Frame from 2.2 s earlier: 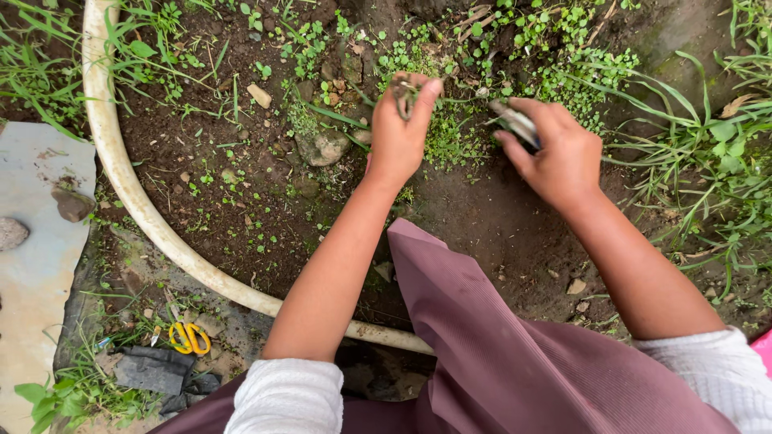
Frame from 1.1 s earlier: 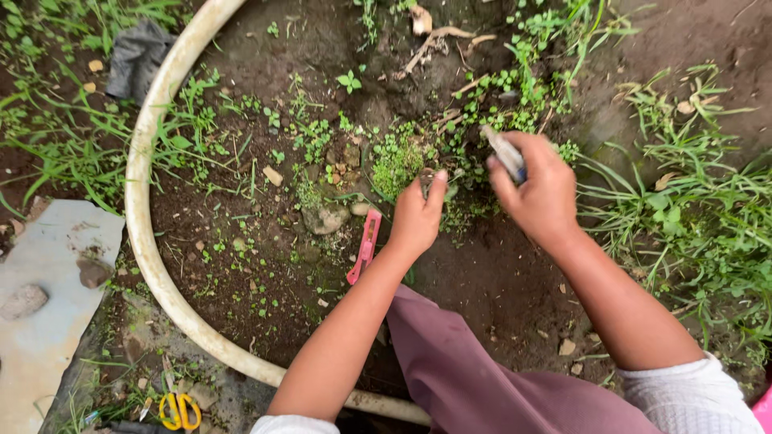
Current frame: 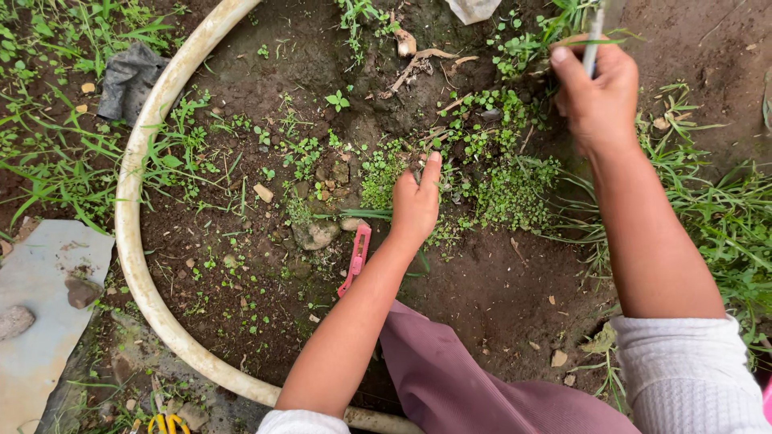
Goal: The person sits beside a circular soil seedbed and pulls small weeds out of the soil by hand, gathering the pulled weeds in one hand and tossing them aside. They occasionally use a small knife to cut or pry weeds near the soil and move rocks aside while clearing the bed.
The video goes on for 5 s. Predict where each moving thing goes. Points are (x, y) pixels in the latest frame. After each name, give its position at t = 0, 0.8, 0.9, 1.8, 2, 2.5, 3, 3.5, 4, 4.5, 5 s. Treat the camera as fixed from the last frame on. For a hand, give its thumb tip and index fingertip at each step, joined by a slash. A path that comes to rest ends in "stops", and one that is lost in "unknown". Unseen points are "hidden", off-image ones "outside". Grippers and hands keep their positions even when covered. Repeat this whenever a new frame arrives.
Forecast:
white utility knife with blue end: (594, 42) (598, 25) (623, 21) (351, 253) (314, 299) stops
bunch of grass blades and weeds: (419, 169) (427, 156) (427, 157) (269, 244) (255, 236) (345, 228) (360, 230) (375, 233) (365, 239) stops
left hand: (435, 158)/(433, 188) (442, 150)/(441, 179) (442, 151)/(440, 180) (229, 226)/(253, 238) (211, 217)/(239, 230) (320, 208)/(341, 225) (347, 209)/(367, 224) (361, 211)/(385, 218) (334, 216)/(355, 218) stops
right hand: (564, 50)/(568, 55) (573, 47)/(576, 46) (580, 36)/(586, 44) (356, 265)/(342, 227) (411, 202)/(401, 174) (456, 216)/(451, 188) (454, 189)/(448, 183) (421, 204)/(422, 187) (445, 199)/(446, 196) (440, 211)/(442, 205) (425, 180)/(426, 173)

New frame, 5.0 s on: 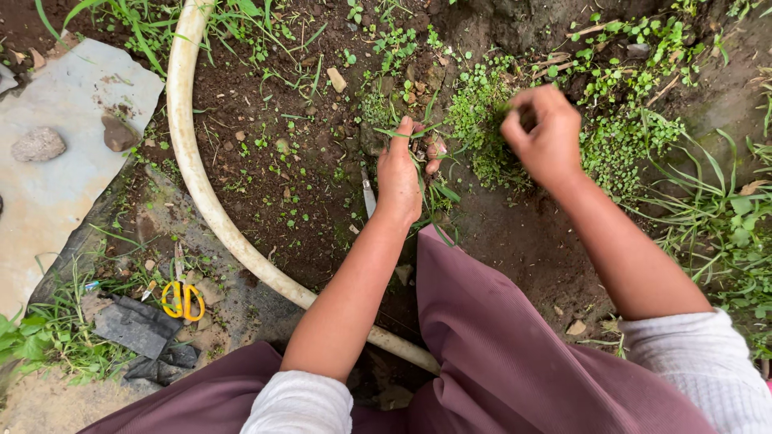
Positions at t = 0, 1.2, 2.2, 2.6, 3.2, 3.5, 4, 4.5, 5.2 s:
bunch of grass blades and weeds: (427, 151) (423, 146) (394, 126) (341, 123) (331, 126) (333, 125) (331, 123) (306, 126) (288, 136)
left hand: (404, 121)/(421, 131) (399, 115)/(418, 125) (370, 97)/(387, 107) (312, 100)/(329, 107) (299, 107)/(316, 111) (302, 107)/(319, 111) (304, 107)/(318, 109) (273, 109)/(291, 112) (252, 121)/(268, 124)
right hand: (509, 110)/(513, 102) (498, 87)/(497, 77) (466, 3)/outside (422, 25)/(416, 19) (411, 21)/(417, 15) (405, 47)/(409, 40) (416, 53)/(419, 46) (409, 98)/(410, 81) (398, 95)/(404, 84)

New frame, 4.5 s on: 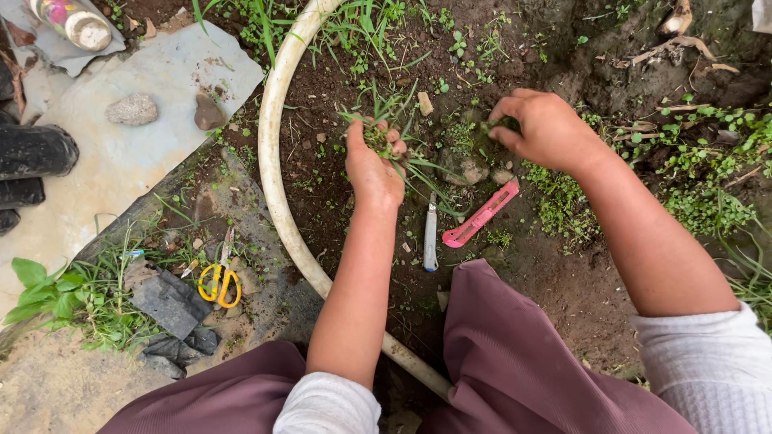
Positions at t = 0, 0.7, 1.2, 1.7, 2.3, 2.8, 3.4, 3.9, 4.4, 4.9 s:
bunch of grass blades and weeds: (380, 139) (361, 145) (385, 146) (455, 165) (463, 163) (450, 142) (80, 261) (93, 312) stops
left hand: (353, 117)/(369, 123) (332, 124)/(345, 129) (360, 125)/(374, 129) (437, 135)/(450, 144) (447, 136)/(459, 145) (440, 112)/(455, 127) (77, 239)/(114, 238) (92, 297)/(71, 299) (248, 206)/(240, 181) (256, 229)/(234, 220)
right hand: (488, 134)/(492, 118) (479, 128)/(484, 119) (508, 117)/(511, 110) (546, 183)/(550, 175) (546, 164)/(546, 154) (548, 80)/(544, 76) (119, 265)/(113, 246) (84, 278)/(101, 240) (400, 143)/(386, 99) (522, 202)/(517, 188)

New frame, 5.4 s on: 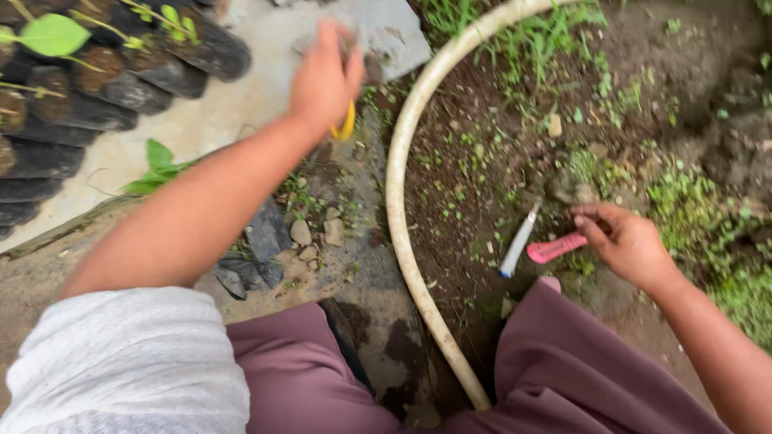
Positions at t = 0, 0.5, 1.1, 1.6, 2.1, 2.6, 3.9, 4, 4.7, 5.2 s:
white utility knife with blue end: (520, 241) (520, 241) (518, 223) (542, 236) (485, 232) (485, 232) (485, 232) (485, 232) (485, 232) hidden
pink box cutter: (558, 247) (569, 243) (449, 99) (411, 65) stops
yellow-handled scissors: (345, 115) (379, 39) stops
left hand: (357, 52)/(336, 36) (516, 242)/(493, 228) (510, 249)/(496, 233) (548, 256)/(535, 235) (642, 265)/(656, 226) (747, 263)/(769, 223) outside outside outside outside
right hand: (580, 228)/(576, 213) (552, 255)/(561, 248) (455, 128)/(454, 91) (608, 273)/(609, 263) (761, 298)/outside outside outside outside outside outside

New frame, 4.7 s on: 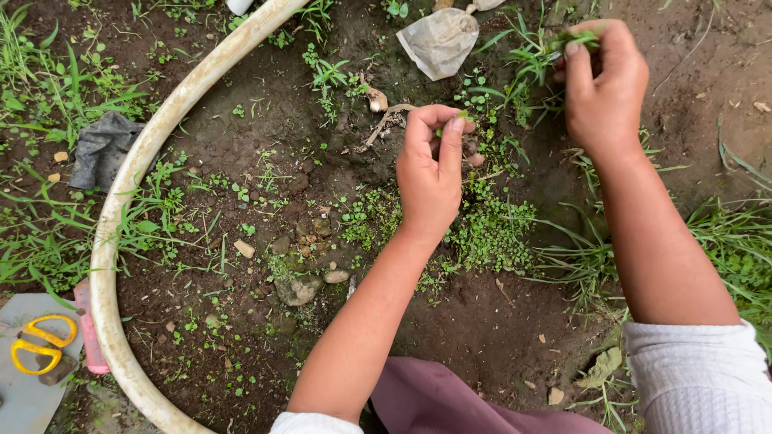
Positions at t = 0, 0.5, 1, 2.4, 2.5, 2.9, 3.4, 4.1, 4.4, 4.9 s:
white utility knife with blue end: (351, 288) hidden hidden (549, 157) (557, 144) (559, 114) (533, 117) (535, 109) (571, 113) (538, 75)
bunch of leafy weed sprigs: (462, 121) (491, 99) (508, 107) (519, 46) (526, 42) (540, 29) (514, 43) (511, 46) (481, 52) (401, 73)
left hand: (457, 123)/(457, 116) (510, 116)/(490, 95) (505, 110)/(501, 105) (538, 71)/(509, 53) (548, 61)/(527, 40) (544, 46)/(530, 28) (529, 53)/(510, 50) (529, 54)/(514, 51) (505, 54)/(490, 51) (417, 80)/(429, 69)
right hand: (572, 49)/(570, 43) (555, 55)/(561, 51) (565, 46)/(567, 44) (564, 184)/(582, 153) (571, 164)/(595, 125) (587, 125)/(599, 103) (564, 131)/(577, 104) (568, 110)/(572, 87) (586, 142)/(602, 113) (531, 93)/(559, 75)

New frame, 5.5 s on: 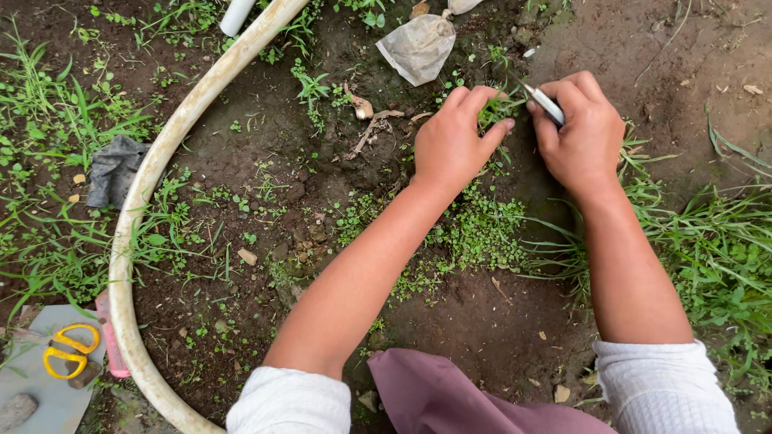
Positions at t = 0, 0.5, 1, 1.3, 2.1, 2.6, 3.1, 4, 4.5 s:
white utility knife with blue end: (545, 104) (562, 102) (530, 106) (593, 82) (508, 142) (582, 100) (503, 101) (480, 72) (502, 132)
bunch of leafy weed sprigs: (495, 111) (452, 93) (454, 112) (460, 121) (427, 177) (446, 126) (400, 133) (395, 202) (389, 128)
left hand: (511, 123)/(498, 96) (471, 94)/(463, 90) (479, 117)/(458, 101) (475, 127)/(460, 110) (415, 154)/(432, 155) (471, 120)/(448, 109) (414, 112)/(419, 123) (386, 168)/(390, 185) (390, 138)/(377, 121)
right hand: (538, 105)/(543, 103) (558, 96)/(562, 96) (540, 109)/(539, 102) (576, 84)/(577, 85) (482, 152)/(502, 124) (547, 105)/(553, 113) (515, 116)/(521, 104) (462, 88)/(473, 90) (490, 138)/(495, 138)

